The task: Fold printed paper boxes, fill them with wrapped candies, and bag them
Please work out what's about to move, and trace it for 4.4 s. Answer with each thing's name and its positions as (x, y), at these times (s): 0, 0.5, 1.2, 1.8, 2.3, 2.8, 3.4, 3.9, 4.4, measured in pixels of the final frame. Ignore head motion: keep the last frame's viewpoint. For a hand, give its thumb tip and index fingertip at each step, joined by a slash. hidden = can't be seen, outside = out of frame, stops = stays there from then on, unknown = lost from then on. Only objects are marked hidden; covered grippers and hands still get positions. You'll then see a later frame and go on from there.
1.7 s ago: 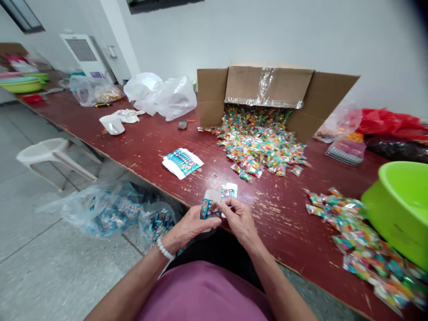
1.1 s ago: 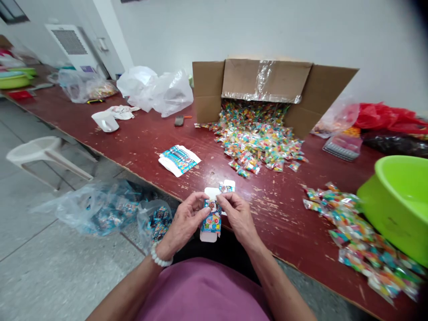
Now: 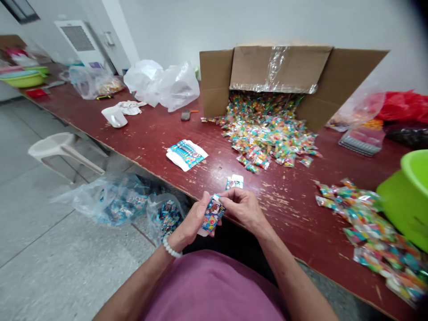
blue printed paper box: (212, 215) (211, 218) (202, 211) (216, 231) (214, 218) (210, 221) (209, 223) (204, 225) (204, 221)
clear packet of colorful candy: hidden hidden (252, 173) (225, 212) hidden hidden hidden hidden hidden
left hand: (209, 192)/(224, 213) (215, 195)/(224, 197) (205, 206)/(202, 200) (220, 236)/(222, 222) (222, 225)/(225, 215) (212, 202)/(221, 208) (209, 196)/(225, 202) (210, 201)/(216, 207) (208, 198)/(216, 206)
right hand: (218, 199)/(219, 201) (221, 204)/(218, 213) (250, 179)/(252, 176) (225, 219)/(220, 213) (226, 216)/(216, 206) (220, 209)/(221, 198) (216, 209)/(214, 210) (212, 213)/(209, 214) (214, 212)/(212, 215)

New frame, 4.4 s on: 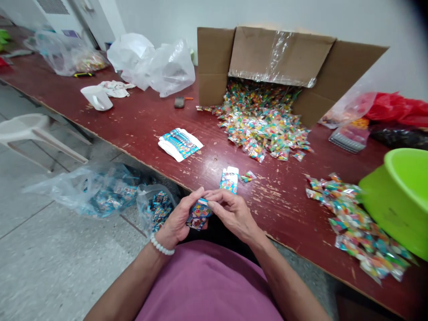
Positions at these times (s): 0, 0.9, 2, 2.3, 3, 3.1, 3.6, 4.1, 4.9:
blue printed paper box: (199, 213) (165, 205) hidden hidden hidden hidden hidden hidden hidden
blue printed paper box: (229, 181) (230, 181) (207, 217) (206, 221) (207, 204) (209, 203) (208, 216) (206, 220) (208, 214)
left hand: (204, 189)/(212, 198) (165, 190)/(169, 190) (214, 228)/(217, 232) (219, 233)/(215, 233) (209, 207)/(196, 181) (210, 207)/(200, 183) (211, 205)/(207, 193) (205, 194)/(218, 202) (213, 199)/(217, 195)
right hand: (211, 203)/(208, 207) (217, 208)/(217, 193) (218, 213)/(215, 212) (213, 222)/(214, 215) (215, 196)/(219, 184) (215, 197)/(218, 183) (215, 200)/(215, 194) (213, 203)/(213, 204) (222, 197)/(219, 197)

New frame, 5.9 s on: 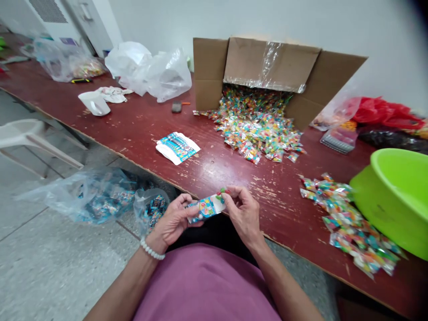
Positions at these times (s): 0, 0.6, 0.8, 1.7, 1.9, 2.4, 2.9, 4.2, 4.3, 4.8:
blue printed paper box: (204, 209) (205, 214) (205, 218) (205, 219) (197, 221) hidden hidden hidden hidden hidden
blue printed paper box: hidden hidden hidden hidden hidden hidden (187, 150) (195, 164) (197, 169) (212, 202)
left hand: (202, 210)/(193, 202) (209, 199)/(216, 204) (208, 198)/(216, 204) (207, 193)/(218, 197) (202, 197)/(209, 196) (142, 181)/(145, 179) (187, 156)/(177, 150) (194, 168)/(187, 166) (199, 176)/(191, 176) (225, 223)/(224, 215)
right hand: (223, 195)/(224, 192) (224, 197)/(221, 191) (216, 202)/(215, 193) (212, 206)/(210, 209) (202, 219)/(200, 209) (213, 203)/(212, 197) (216, 202)/(212, 201) (217, 196)/(217, 190) (221, 191)/(223, 181) (212, 201)/(215, 182)

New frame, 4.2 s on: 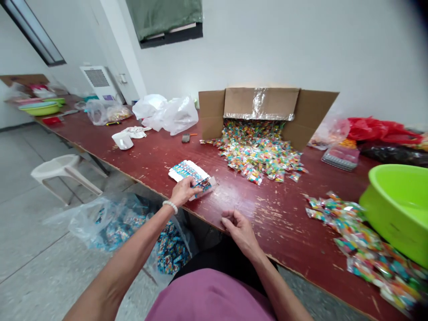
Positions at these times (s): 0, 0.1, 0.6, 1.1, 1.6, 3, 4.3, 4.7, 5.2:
blue printed paper box: (203, 186) (205, 191) (218, 221) (220, 218) (220, 224) (216, 232) (204, 219) (216, 233) (211, 233)
left hand: (202, 190)/(195, 189) (207, 198)/(199, 198) (230, 242)/(230, 234) (231, 227)/(229, 227) (224, 222)/(218, 206) (217, 213)/(227, 217) (203, 221)/(198, 212) (219, 241)/(220, 229) (211, 213)/(221, 223)
right hand: (223, 216)/(223, 211) (226, 211)/(228, 202) (217, 219)/(220, 202) (223, 212)/(219, 212) (226, 212)/(226, 208) (223, 215)/(222, 219) (235, 205)/(234, 206) (233, 211)/(229, 211) (224, 215)/(224, 209)

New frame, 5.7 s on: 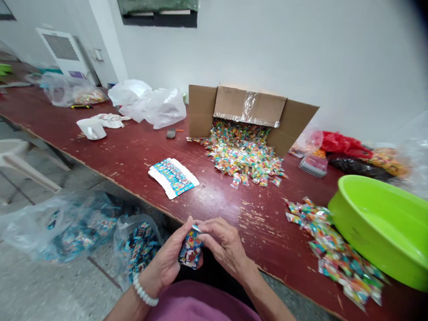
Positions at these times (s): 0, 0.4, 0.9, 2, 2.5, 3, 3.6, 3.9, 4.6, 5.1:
blue printed paper box: (191, 247) (193, 247) (178, 252) hidden hidden hidden hidden hidden hidden hidden
blue printed paper box: (183, 186) (183, 186) (183, 186) (184, 184) (198, 237) (199, 244) (203, 228) (202, 229) (198, 246) (196, 243)
left hand: (195, 219)/(204, 226) (196, 220)/(209, 232) (181, 229)/(187, 224) (180, 190)/(175, 185) (195, 259)/(215, 249) (209, 276)/(209, 265) (209, 239)/(205, 228) (204, 232)/(193, 211) (202, 231)/(196, 218) (194, 216)/(207, 236)
right hand: (201, 234)/(196, 235) (198, 230)/(196, 231) (191, 250)/(187, 235) (204, 229)/(203, 224) (207, 221)/(205, 216) (199, 235)/(200, 211) (206, 226)/(202, 228) (207, 223)/(212, 208) (207, 225)/(206, 226) (203, 224)/(202, 226)

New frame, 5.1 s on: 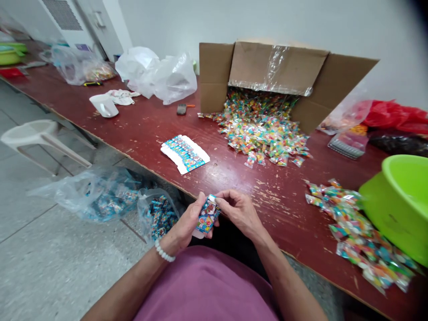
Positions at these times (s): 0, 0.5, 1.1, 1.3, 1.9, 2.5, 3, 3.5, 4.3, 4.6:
blue printed paper box: (207, 216) (207, 211) (197, 203) (199, 198) (211, 218) (202, 214) (203, 218) (203, 219) (200, 218) (173, 203)
clear packet of colorful candy: (250, 160) (250, 160) (235, 176) (230, 183) hidden hidden hidden hidden hidden hidden
left hand: (205, 191)/(219, 211) (210, 188)/(216, 192) (196, 195)/(192, 189) (197, 190)/(189, 186) (216, 230)/(218, 216) (205, 197)/(216, 206) (204, 193)/(217, 206) (207, 196)/(217, 202) (206, 198)/(214, 202) (174, 195)/(180, 193)
right hand: (215, 199)/(214, 201) (220, 193)/(214, 191) (237, 178)/(233, 175) (233, 181)/(232, 177) (216, 199)/(216, 198) (214, 199)/(215, 194) (212, 202)/(211, 205) (210, 205)/(209, 204) (206, 214)/(204, 206) (207, 214)/(206, 203)

